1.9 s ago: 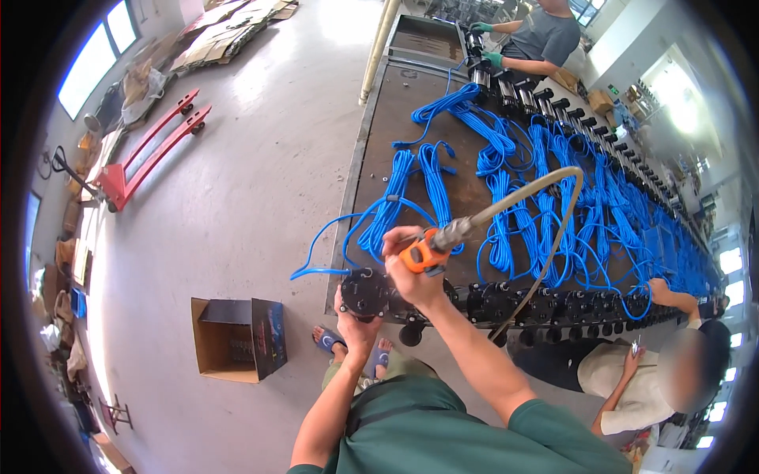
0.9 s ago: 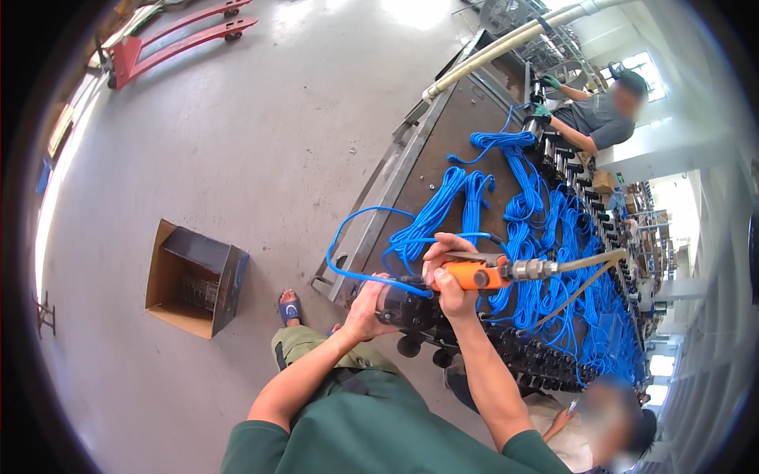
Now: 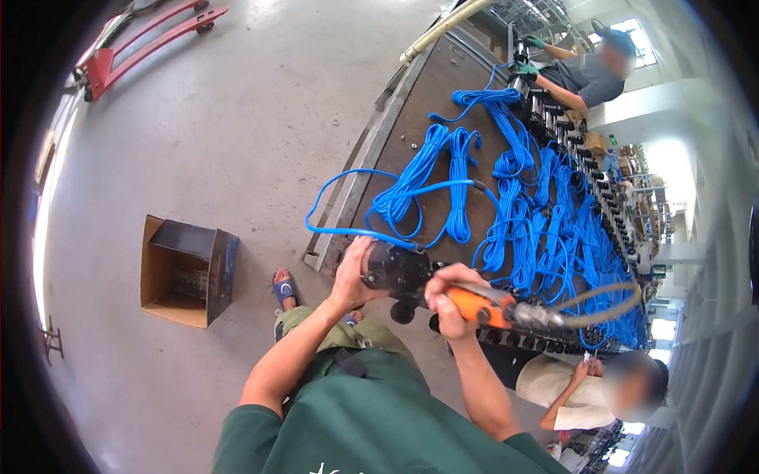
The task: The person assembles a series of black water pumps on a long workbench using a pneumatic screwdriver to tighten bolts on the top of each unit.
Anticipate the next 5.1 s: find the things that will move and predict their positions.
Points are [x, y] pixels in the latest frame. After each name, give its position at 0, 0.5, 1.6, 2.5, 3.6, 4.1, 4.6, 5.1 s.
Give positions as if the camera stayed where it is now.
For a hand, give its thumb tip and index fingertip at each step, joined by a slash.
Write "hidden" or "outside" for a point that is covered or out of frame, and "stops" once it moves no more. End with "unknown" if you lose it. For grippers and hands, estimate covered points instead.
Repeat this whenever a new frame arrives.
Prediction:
orange pneumatic screwdriver: [477, 306] [523, 300] [503, 309] [472, 278] [565, 329] [553, 299] [535, 289] [536, 285]
left hand: [387, 286]/[370, 240] [388, 296]/[385, 284] [392, 293]/[391, 288] [388, 289]/[388, 285] [452, 218]/[449, 215] [417, 271]/[423, 278] [416, 276]/[418, 278] [425, 277]/[424, 276]
right hand: [438, 296]/[439, 274] [488, 295]/[494, 272] [465, 309]/[466, 291] [445, 295]/[445, 280] [545, 311]/[549, 301] [527, 286]/[538, 278] [508, 271]/[517, 266] [510, 271]/[523, 260]

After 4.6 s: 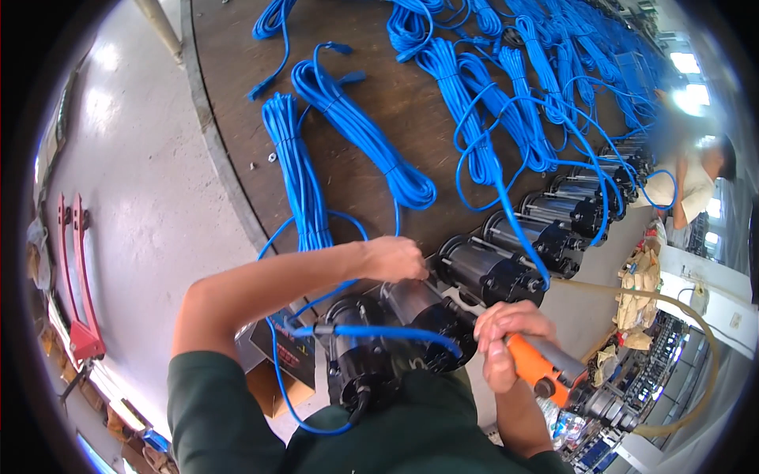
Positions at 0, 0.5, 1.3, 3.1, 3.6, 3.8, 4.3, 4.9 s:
orange pneumatic screwdriver: [540, 367] [545, 348] [536, 344] [478, 387] [572, 402] [568, 392] [555, 380] [494, 409]
left hand: [409, 277]/[413, 275] [418, 272]/[417, 269] [419, 277]/[419, 272] [238, 326]/[238, 308] [441, 286]/[448, 281] [443, 285]/[448, 282] [437, 285]/[445, 280] [449, 291]/[389, 316]
right hand: [494, 340]/[507, 320] [499, 327]/[516, 291] [491, 328]/[504, 289] [427, 384]/[421, 364] [546, 396]/[547, 389] [540, 386]/[537, 378] [523, 376]/[521, 370] [455, 409]/[444, 413]

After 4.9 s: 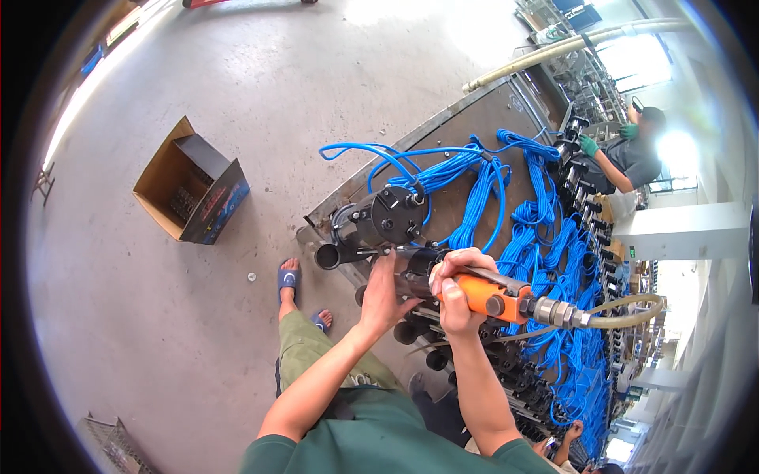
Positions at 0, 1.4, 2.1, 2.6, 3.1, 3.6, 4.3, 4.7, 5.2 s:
orange pneumatic screwdriver: [486, 295] [516, 317] [560, 289] [506, 245] [503, 242] [503, 236] [481, 284] [459, 284] [488, 284]
left hand: [416, 301]/[392, 251] [395, 295]/[382, 250] [411, 304]/[408, 243] stops
right hand: [445, 280]/[456, 259] [487, 301]/[500, 284] [529, 272]/[545, 241] [477, 228]/[488, 203] [470, 227]/[478, 208] [471, 223]/[479, 202] [443, 269]/[450, 239] [423, 270]/[423, 241] [447, 271]/[452, 237]

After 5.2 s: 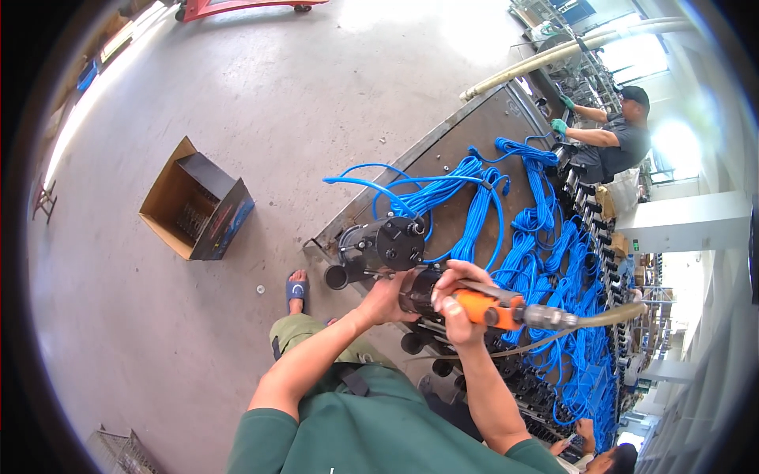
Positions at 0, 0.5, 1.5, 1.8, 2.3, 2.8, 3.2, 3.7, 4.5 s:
orange pneumatic screwdriver: [484, 307] [498, 264] [498, 274] [509, 267] [493, 333] [566, 394] [537, 364] [508, 342] [584, 354]
left hand: [415, 317]/[412, 265] [412, 316]/[410, 265] [403, 302]/[386, 281] [407, 301]/[391, 277] [405, 308]/[390, 261] [394, 333]/[398, 311] [410, 317]/[411, 311] [413, 320]/[414, 313] [415, 324]/[417, 318]
right hand: [446, 296]/[451, 265] [464, 249]/[472, 232] [484, 272]/[490, 263] [493, 265]/[497, 256] [465, 317]/[477, 305] [551, 368]/[568, 353] [518, 345]/[535, 331] [482, 333]/[492, 323] [565, 344]/[577, 319]

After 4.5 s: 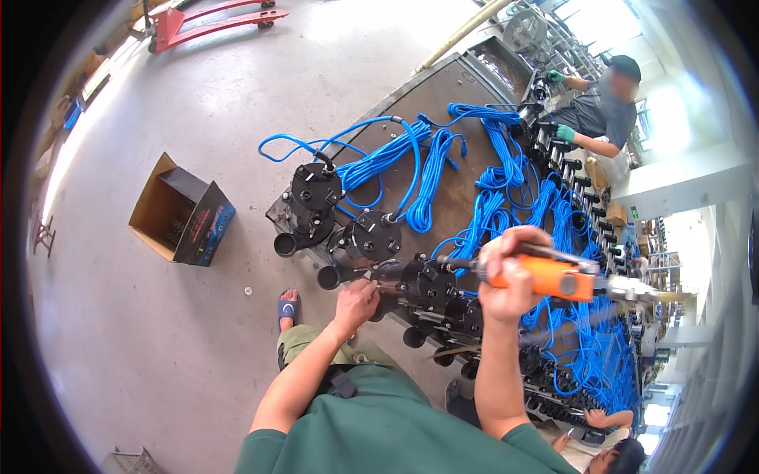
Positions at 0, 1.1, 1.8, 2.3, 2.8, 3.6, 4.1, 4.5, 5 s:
orange pneumatic screwdriver: [543, 276] [459, 281] [502, 256] [502, 249] [490, 282] [474, 282] [444, 268] [556, 317] [562, 347]
left hand: [376, 292]/[376, 285] [373, 290]/[374, 280] [383, 287]/[385, 286] [381, 286]/[384, 280] [377, 284]/[379, 277] [376, 288]/[378, 282] [376, 287]/[378, 281] [396, 284]/[406, 277] [409, 263]/[412, 262]
right hand: [512, 264]/[520, 231] [420, 274]/[424, 254] [463, 246]/[469, 220] [464, 246]/[468, 213] [451, 276]/[455, 240] [437, 277]/[439, 244] [413, 273]/[413, 253] [522, 297]/[534, 273] [530, 330]/[547, 325]

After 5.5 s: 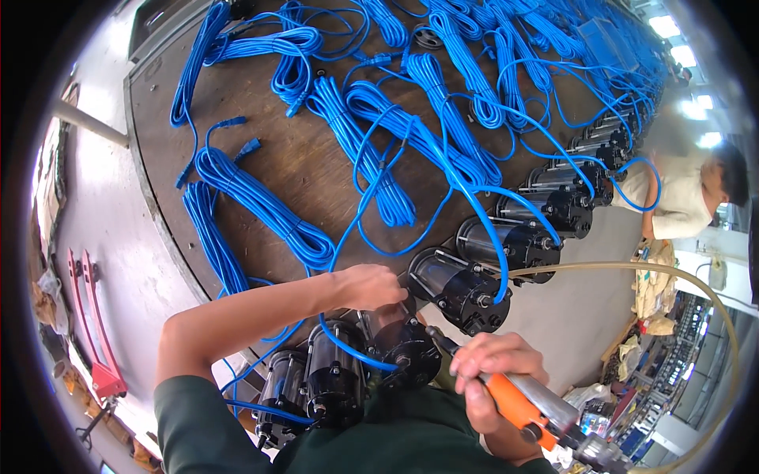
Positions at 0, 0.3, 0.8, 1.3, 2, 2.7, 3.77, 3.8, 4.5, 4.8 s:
orange pneumatic screwdriver: [522, 405] [500, 387] [526, 404] outside [415, 420] outside [509, 401] [508, 401] [497, 405] [497, 395]
left hand: [384, 301]/[385, 295] [387, 302]/[389, 296] [366, 245]/[369, 234] [367, 318]/[370, 311] [361, 309]/[358, 304] [423, 322]/[430, 313] [418, 304]/[421, 301] [418, 304]/[421, 301] [412, 303]/[418, 300] [428, 323]/[379, 362]
right hand: [467, 380]/[485, 359] [449, 363]/[462, 344] [479, 391]/[498, 346] [415, 472]/[425, 467] [373, 400]/[363, 382] [524, 458]/outside [478, 395]/[465, 390] [477, 396]/[465, 391] [463, 400]/[441, 397] [462, 398]/[445, 392]

